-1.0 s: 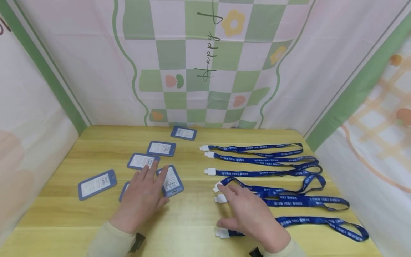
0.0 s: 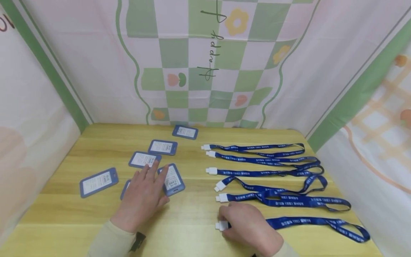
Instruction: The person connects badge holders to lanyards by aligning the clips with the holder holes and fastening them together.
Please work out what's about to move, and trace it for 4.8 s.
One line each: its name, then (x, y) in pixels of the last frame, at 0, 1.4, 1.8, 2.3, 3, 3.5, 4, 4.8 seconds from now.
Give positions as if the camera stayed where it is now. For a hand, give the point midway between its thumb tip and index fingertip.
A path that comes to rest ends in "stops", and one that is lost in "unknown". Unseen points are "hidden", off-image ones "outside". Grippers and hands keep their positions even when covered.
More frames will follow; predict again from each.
blue badge holder: (171, 179) (171, 179) (171, 179) (171, 179) (171, 180) (172, 182) (171, 184) (172, 189)
blue badge holder: (127, 189) (127, 189) (127, 189) (127, 189) (127, 189) (127, 189) (127, 189) (140, 198)

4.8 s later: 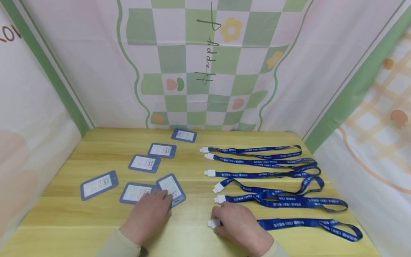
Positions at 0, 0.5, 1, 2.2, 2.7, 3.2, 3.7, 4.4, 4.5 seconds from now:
blue badge holder: (171, 190) (172, 193) (172, 194) (171, 199) (171, 200) (171, 203) stops
left hand: (181, 204) (183, 207) (184, 207) (184, 210) (184, 211) (183, 214) (181, 214) (182, 206) (182, 205)

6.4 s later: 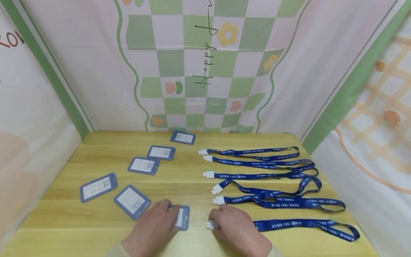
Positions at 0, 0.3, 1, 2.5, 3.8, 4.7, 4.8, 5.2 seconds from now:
blue badge holder: (170, 216) (171, 219) (172, 224) (176, 230) (178, 231) stops
blue lanyard with white clip: (283, 224) (283, 225) (283, 224) (281, 224) (279, 224) (276, 224) stops
left hand: (189, 216) (190, 220) (192, 225) (193, 231) (194, 233) stops
right hand: (219, 225) (219, 225) (218, 226) (217, 228) (215, 228) (213, 228) stops

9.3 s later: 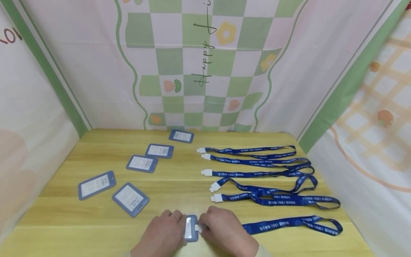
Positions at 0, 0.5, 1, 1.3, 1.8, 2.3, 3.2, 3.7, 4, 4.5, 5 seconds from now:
blue badge holder: (179, 228) (181, 231) (184, 234) (185, 236) (186, 238) (189, 239) stops
blue lanyard with white clip: (270, 225) (272, 224) (274, 225) (274, 226) (276, 226) (278, 227) stops
left hand: (195, 231) (195, 234) (193, 237) (192, 239) (193, 241) stops
right hand: (207, 229) (209, 231) (213, 235) (213, 236) (214, 238) (216, 239) (219, 240) (218, 239) (217, 238) (219, 232) (225, 211)

